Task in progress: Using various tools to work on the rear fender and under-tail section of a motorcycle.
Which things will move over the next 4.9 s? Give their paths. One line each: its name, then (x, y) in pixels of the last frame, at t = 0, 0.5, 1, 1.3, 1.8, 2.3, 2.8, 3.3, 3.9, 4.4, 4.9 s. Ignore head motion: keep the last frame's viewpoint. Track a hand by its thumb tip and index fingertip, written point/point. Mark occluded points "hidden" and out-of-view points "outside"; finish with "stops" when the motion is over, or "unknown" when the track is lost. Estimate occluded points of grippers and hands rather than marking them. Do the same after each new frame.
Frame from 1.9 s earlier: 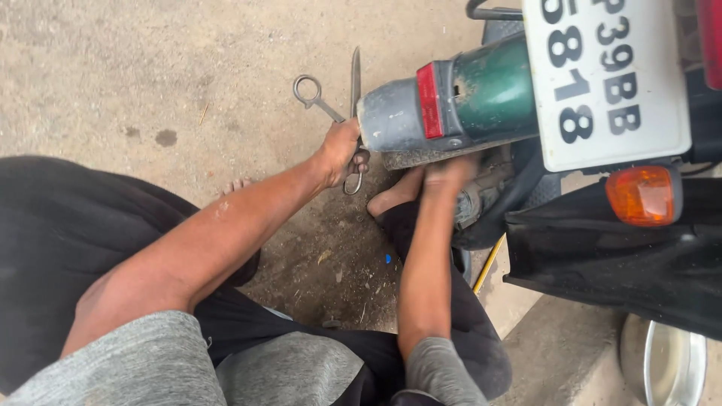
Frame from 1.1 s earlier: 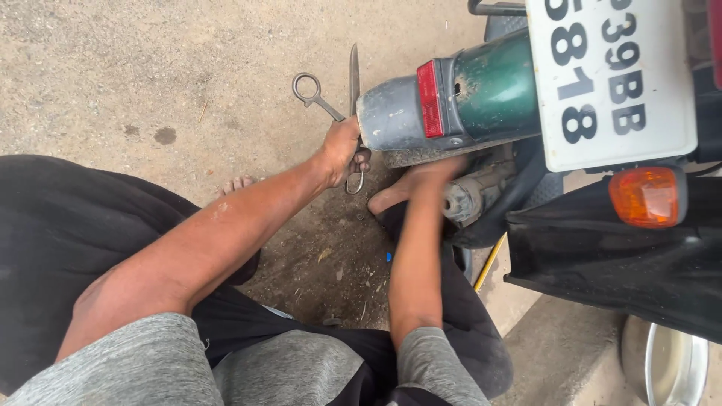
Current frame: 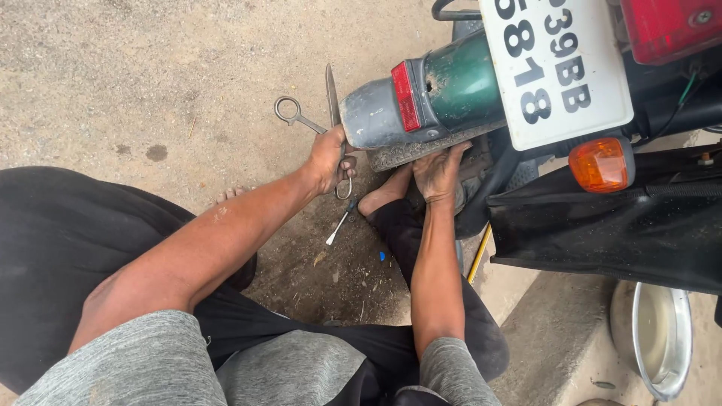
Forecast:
large metal scissors: (336, 139) (337, 140) (328, 136) (333, 137) (334, 138) (333, 140) (333, 141) (348, 184) (353, 187) (345, 169) (344, 170)
left hand: (349, 128)/(354, 138) (349, 133)/(357, 141) (342, 130)/(349, 139) (343, 133)/(344, 139) (343, 134)/(345, 140) (341, 134)/(347, 139) (342, 133)/(350, 139) (349, 168)/(365, 160) (354, 170)/(370, 157) (350, 154)/(363, 151) (350, 156)/(360, 155)
right hand: (471, 145)/(436, 118) (469, 146)/(429, 123) (466, 154)/(432, 129) (467, 153)/(436, 127) (467, 152)/(437, 125) (467, 151)/(436, 126) (468, 150)/(438, 124) (464, 151)/(434, 124) (451, 159)/(433, 130) (453, 158)/(436, 130) (459, 157)/(435, 130)

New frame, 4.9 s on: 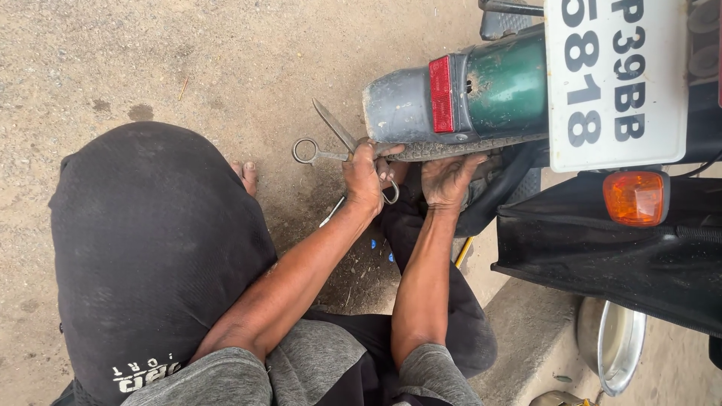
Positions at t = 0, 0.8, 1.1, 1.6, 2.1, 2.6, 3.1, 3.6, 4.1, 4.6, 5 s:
large metal scissors: (361, 157) (356, 151) (358, 152) (358, 150) (359, 150) (364, 139) (363, 104) (366, 107) (369, 89) (364, 89) (343, 117)
left hand: (370, 142)/(380, 143) (361, 136)/(374, 133) (363, 137)/(377, 134) (365, 137)/(382, 134) (368, 138)/(381, 139) (374, 136)/(382, 145) (374, 97)/(379, 118) (379, 101)/(383, 119) (390, 95)/(393, 103) (381, 94)/(381, 111) (359, 110)/(366, 122)
right hand: (485, 159)/(460, 125) (488, 153)/(462, 122) (492, 154)/(462, 120) (491, 154)/(462, 119) (492, 154)/(463, 119) (491, 157)/(473, 120) (489, 165)/(475, 128) (487, 158)/(469, 122) (481, 167)/(467, 132) (484, 164)/(465, 128) (485, 163)/(455, 119)

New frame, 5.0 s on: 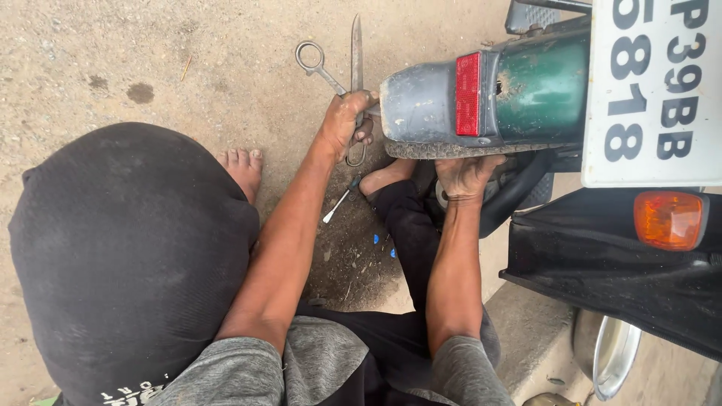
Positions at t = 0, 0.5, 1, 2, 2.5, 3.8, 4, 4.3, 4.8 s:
large metal scissors: (354, 101) (354, 106) (359, 118) (362, 115) (365, 108) (429, 55) (397, 56) (347, 73) (354, 86)
motorcycle rear wheel: (449, 150) (448, 145) (446, 136) (450, 151) (449, 148) (448, 146) (448, 142) (447, 134) (449, 131)
left hand: (372, 95)/(379, 109) (372, 99)/(380, 112) (377, 116)/(381, 120) (378, 109)/(381, 120) (372, 99)/(372, 111) (423, 70)/(428, 80) (413, 71)/(420, 78) (366, 62)/(367, 78) (369, 82)/(374, 97)
right hand: (504, 160)/(474, 110) (501, 155)/(471, 106) (499, 148)/(472, 99) (497, 161)/(478, 119) (497, 159)/(480, 118) (499, 154)/(479, 114) (500, 151)/(480, 106) (500, 144)/(477, 98) (500, 142)/(474, 101)

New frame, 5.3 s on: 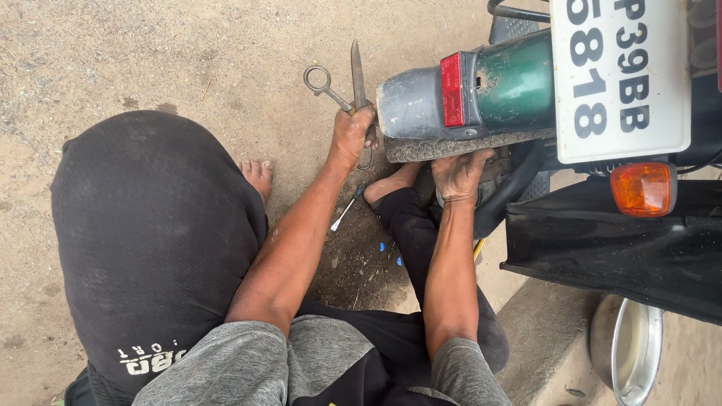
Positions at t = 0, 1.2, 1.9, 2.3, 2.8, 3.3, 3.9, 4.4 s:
large metal scissors: (359, 114) (385, 139) (373, 144) (371, 146) (373, 145) (377, 142) (379, 144) (377, 149)
motorcycle rear wheel: (444, 148) (472, 143) (461, 158) stops
left hand: (372, 111)/(375, 118) (415, 145)/(414, 139) (390, 154)/(372, 148) (371, 161)/(384, 146) (373, 156)/(382, 141) (375, 157)/(378, 137) (378, 164)/(372, 140) (377, 159)/(375, 143)
right hand: (490, 153)/(463, 117) (503, 155)/(480, 117) (494, 158)/(469, 129) (495, 171)/(475, 139) stops

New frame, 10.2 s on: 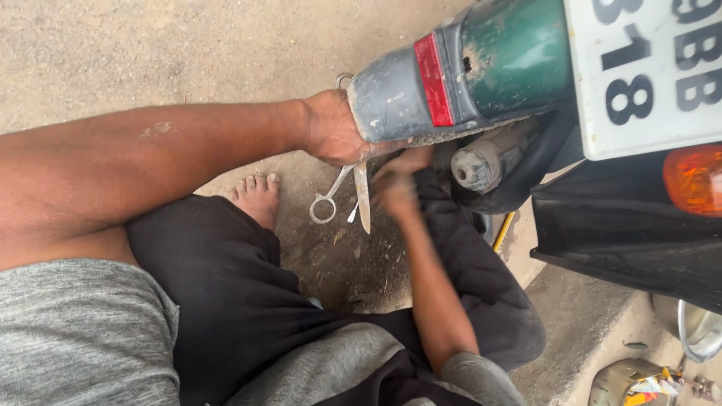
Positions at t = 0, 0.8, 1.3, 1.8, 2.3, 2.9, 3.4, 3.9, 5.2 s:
small flat screwdriver: (355, 210) (490, 141) hidden hidden hidden hidden hidden hidden (321, 211)
left hand: (367, 153)/(406, 132) (359, 151)/(365, 142) (359, 152)/(367, 143) (360, 152)/(367, 144) (370, 155)/(376, 146) (368, 155)/(372, 147) (372, 155)/(376, 147) (359, 154)/(373, 147) (364, 172)/(389, 154)
right hand: (392, 178)/(392, 175) (499, 136)/(527, 128) (467, 119)/(481, 105) (462, 107)/(457, 95) (507, 95)/(493, 74) (483, 100)/(468, 78) (473, 108)/(468, 91) (464, 141)/(455, 125) (504, 154)/(482, 105)

